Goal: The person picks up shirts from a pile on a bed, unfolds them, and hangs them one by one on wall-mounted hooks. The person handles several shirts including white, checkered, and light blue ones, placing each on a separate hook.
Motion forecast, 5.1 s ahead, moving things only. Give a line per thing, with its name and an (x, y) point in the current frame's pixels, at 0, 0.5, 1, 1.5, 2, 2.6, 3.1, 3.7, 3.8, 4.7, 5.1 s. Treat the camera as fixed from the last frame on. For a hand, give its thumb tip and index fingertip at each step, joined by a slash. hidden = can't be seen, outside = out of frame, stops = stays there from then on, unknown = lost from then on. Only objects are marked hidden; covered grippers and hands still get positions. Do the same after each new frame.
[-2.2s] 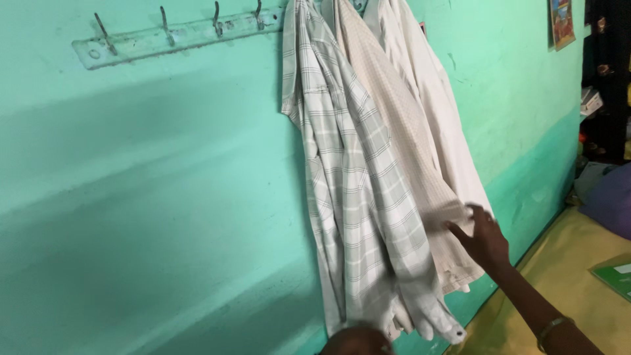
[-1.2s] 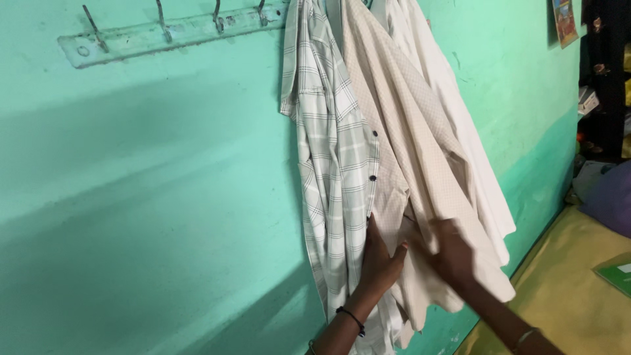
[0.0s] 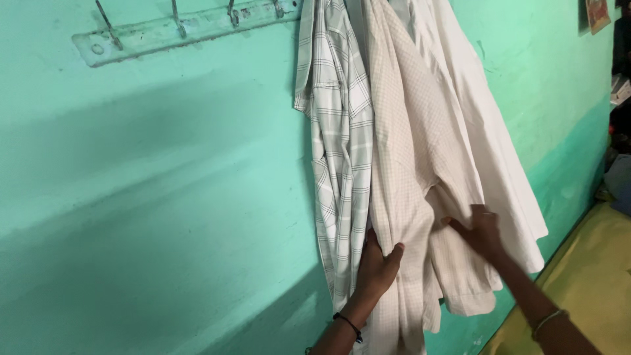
grey and white checkered shirt: (341, 168) (341, 168) (343, 182) (369, 176) (369, 184) (369, 184) (369, 184) hidden hidden hidden hidden
beige textured shirt: (414, 168) (394, 174) (417, 182) (434, 168) (434, 168) (434, 168) (434, 168) (434, 168) (434, 168) hidden hidden
left hand: (404, 246)/(379, 217) (413, 260)/(404, 244) (422, 298)/(406, 276) (411, 349)/(403, 313) outside/(461, 338) outside outside outside outside outside outside
right hand: (449, 224)/(467, 216) (430, 240)/(425, 225) (455, 222)/(473, 203) (430, 313)/(423, 267) outside/(484, 311) outside outside outside outside outside outside

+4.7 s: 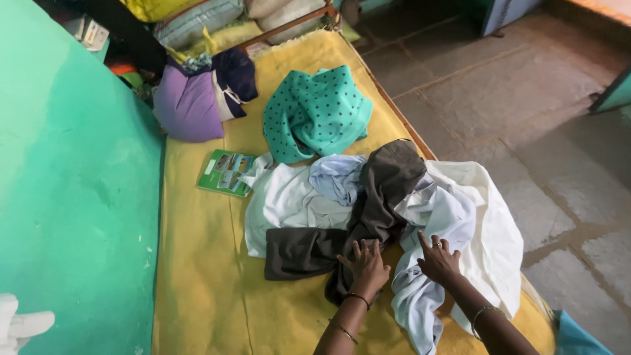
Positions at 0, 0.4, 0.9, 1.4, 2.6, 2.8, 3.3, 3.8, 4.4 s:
light blue sleeveless vest: (337, 177) (337, 177) (337, 177) (337, 177) (337, 177) (337, 177) (337, 177) (337, 177) (351, 176)
dark brown trousers: (367, 217) (367, 217) (367, 217) (371, 200) (365, 219) (366, 213) (371, 226) (386, 231) (383, 231)
light blue collared shirt: (432, 242) (432, 242) (437, 236) (431, 231) (430, 221) (430, 222) (433, 224) (443, 234) (445, 233)
left hand: (387, 267)/(374, 239) (389, 255)/(375, 234) (384, 250)/(372, 232) (394, 196)/(378, 179) (350, 216)/(328, 205) (357, 187)/(339, 175) (375, 201)/(367, 195) (427, 273)/(416, 274) (369, 189)/(362, 181)
right hand: (418, 263)/(421, 230) (426, 231)/(426, 201) (419, 225)/(443, 191) (426, 249)/(431, 205) (425, 249)/(433, 211) (425, 248)/(437, 205) (427, 250)/(437, 210) (424, 245)/(431, 211) (417, 240)/(423, 209)

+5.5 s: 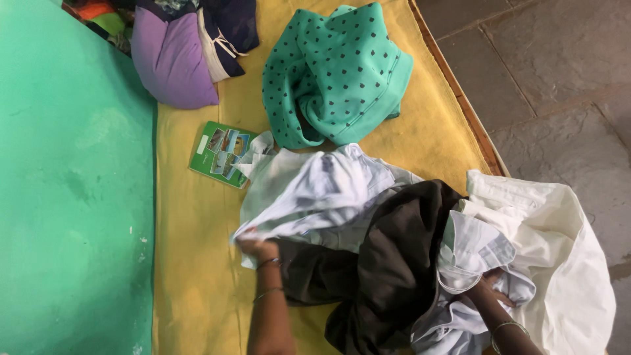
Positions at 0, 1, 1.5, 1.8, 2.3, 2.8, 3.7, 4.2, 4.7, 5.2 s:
light blue sleeveless vest: (320, 192) (324, 188) (289, 178) (245, 226) outside outside hidden outside hidden hidden
left hand: (248, 223)/(247, 221) (321, 213)/(308, 214) (247, 164)/(228, 156) (179, 179)/(156, 151) outside/(196, 218) outside unknown
right hand: (430, 280)/(447, 241) (434, 279)/(449, 244) (436, 283)/(451, 248) (450, 304)/(473, 265) (387, 350)/(386, 332) outside unknown

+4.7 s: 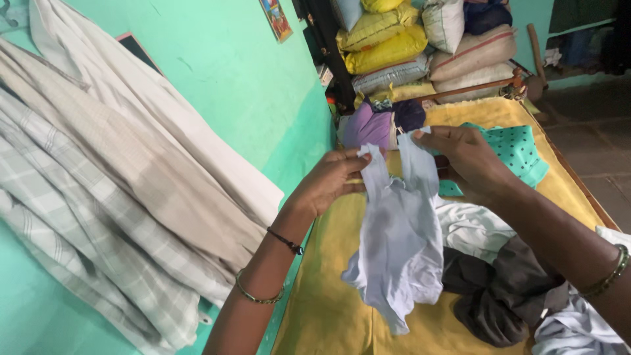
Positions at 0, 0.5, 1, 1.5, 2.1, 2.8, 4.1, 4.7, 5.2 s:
light blue sleeveless vest: (397, 242) (406, 249) (388, 256) (341, 271) (244, 288) (186, 252) (115, 246) (39, 228) (43, 218)
left hand: (371, 154)/(380, 162) (403, 179)/(397, 186) (353, 185)/(350, 192) (262, 191)/(286, 196) (130, 191)/(144, 187) outside outside outside outside
right hand: (420, 137)/(413, 149) (412, 168)/(416, 164) (413, 165)/(409, 161) (288, 195)/(292, 200) (156, 229)/(178, 190) (38, 193)/(58, 152) outside outside outside

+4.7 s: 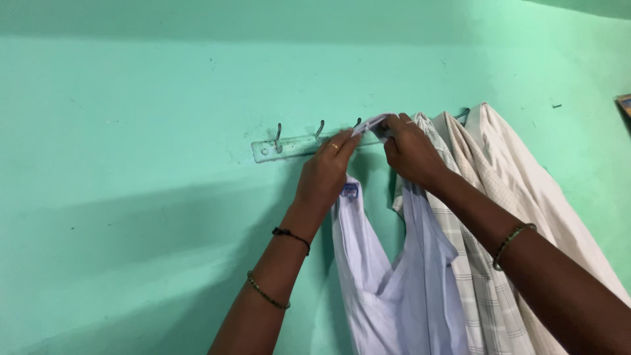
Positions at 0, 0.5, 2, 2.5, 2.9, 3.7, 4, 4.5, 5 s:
light blue sleeveless vest: (399, 286) (395, 276) (423, 302) (472, 332) (421, 307) (421, 307) hidden hidden hidden
left hand: (338, 157)/(355, 137) (337, 157)/(342, 154) outside outside outside unknown
right hand: (392, 140)/(384, 128) (367, 158)/(363, 142) outside outside outside unknown

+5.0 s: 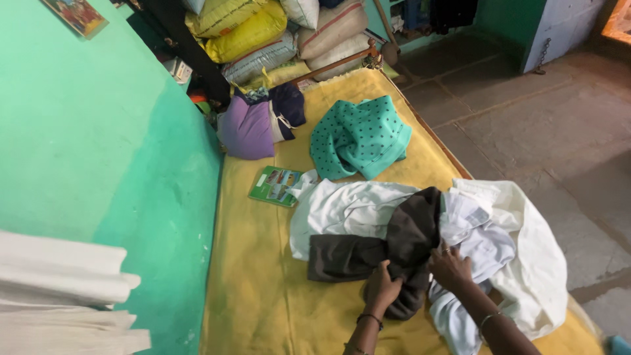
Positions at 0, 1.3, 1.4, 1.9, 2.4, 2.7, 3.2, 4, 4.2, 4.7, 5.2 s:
dark brown trousers: (399, 248) (439, 195) (436, 195) (421, 196) (396, 220) (394, 214) (400, 205) stops
light blue collared shirt: (471, 254) (471, 254) (471, 254) (471, 254) (466, 264) (438, 256) (449, 292) stops
white trousers: (527, 254) (527, 254) (527, 254) (527, 254) (535, 248) (514, 259) (513, 260) (495, 265) (459, 256) (442, 225) (438, 232)
left hand: (402, 278)/(388, 260) (437, 278)/(425, 266) (435, 276)/(426, 267) (391, 267)/(387, 272) (330, 300)/(335, 308) (345, 291)/(340, 293) (391, 270)/(378, 269) (385, 253)/(378, 258) (339, 242)/(336, 251) (403, 284)/(371, 262) (413, 243)/(411, 247)
right hand: (429, 266)/(433, 250) (476, 262)/(475, 236) (476, 268)/(475, 242) (473, 254)/(476, 228) (456, 239)/(462, 227) (416, 270)/(412, 272) (456, 248)/(459, 232) (511, 275)/(535, 278) (498, 291)/(502, 276) (461, 227)/(451, 230) (448, 234)/(448, 249)

